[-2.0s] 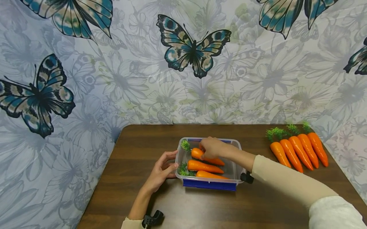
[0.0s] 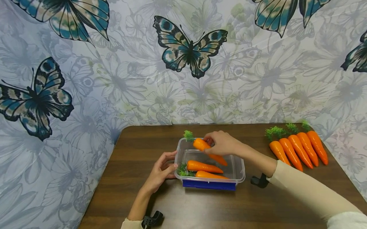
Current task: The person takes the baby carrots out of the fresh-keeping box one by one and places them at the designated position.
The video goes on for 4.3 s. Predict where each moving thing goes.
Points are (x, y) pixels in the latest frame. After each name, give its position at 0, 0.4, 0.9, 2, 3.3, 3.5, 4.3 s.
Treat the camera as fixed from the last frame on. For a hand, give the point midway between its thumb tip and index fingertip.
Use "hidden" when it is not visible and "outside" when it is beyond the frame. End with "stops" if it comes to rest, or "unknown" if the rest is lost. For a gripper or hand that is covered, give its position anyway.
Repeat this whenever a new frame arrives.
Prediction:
orange carrot with green top: (209, 151) (215, 151) (226, 147) (253, 150) (270, 162) (272, 163) (274, 162)
right hand: (198, 147) (205, 146) (215, 141) (242, 142) (261, 154) (262, 155) (265, 153)

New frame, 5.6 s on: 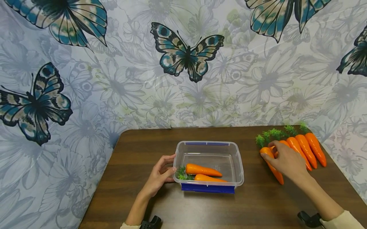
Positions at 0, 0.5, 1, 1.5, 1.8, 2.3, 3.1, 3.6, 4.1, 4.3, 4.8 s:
right hand: (259, 150) (249, 150) (237, 151) (225, 154) (219, 155) (209, 157) (197, 156) (191, 161) (190, 166) (190, 167) (189, 170)

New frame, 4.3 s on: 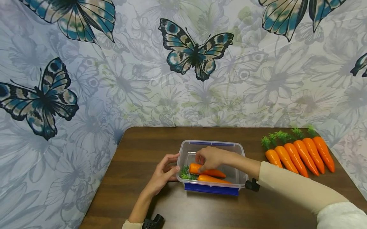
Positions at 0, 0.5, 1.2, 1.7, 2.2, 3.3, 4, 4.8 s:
orange carrot with green top: (207, 170) (207, 171) (207, 169) (209, 167) (213, 164) (230, 162) (255, 156) (266, 165)
right hand: (194, 167) (193, 169) (193, 167) (194, 164) (198, 159) (217, 153) (243, 144) (256, 154)

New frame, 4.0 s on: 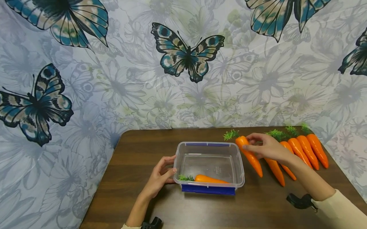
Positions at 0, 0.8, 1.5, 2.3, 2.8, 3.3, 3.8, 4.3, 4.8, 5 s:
orange carrot with green top: (250, 155) (261, 164) (262, 168) stops
right hand: (238, 143) (251, 152) (252, 158) (253, 158) (254, 158) (254, 156) (244, 153) (228, 156) (217, 160) (214, 162)

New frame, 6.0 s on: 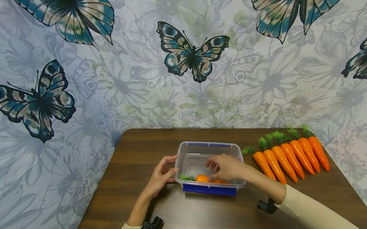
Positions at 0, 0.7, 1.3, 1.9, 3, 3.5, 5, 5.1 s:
orange carrot with green top: (212, 181) (211, 181) (212, 181) (212, 179) (220, 170) (225, 166) (252, 161) (254, 162)
right hand: (203, 174) (200, 179) (200, 179) (200, 177) (206, 164) (213, 159) (245, 150) (247, 150)

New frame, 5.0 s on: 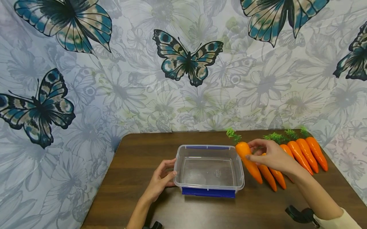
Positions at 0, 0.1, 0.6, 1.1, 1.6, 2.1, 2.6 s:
orange carrot with green top: (249, 162) (251, 163) (256, 170) (258, 175) stops
right hand: (242, 151) (244, 152) (249, 159) (253, 163) (252, 166) stops

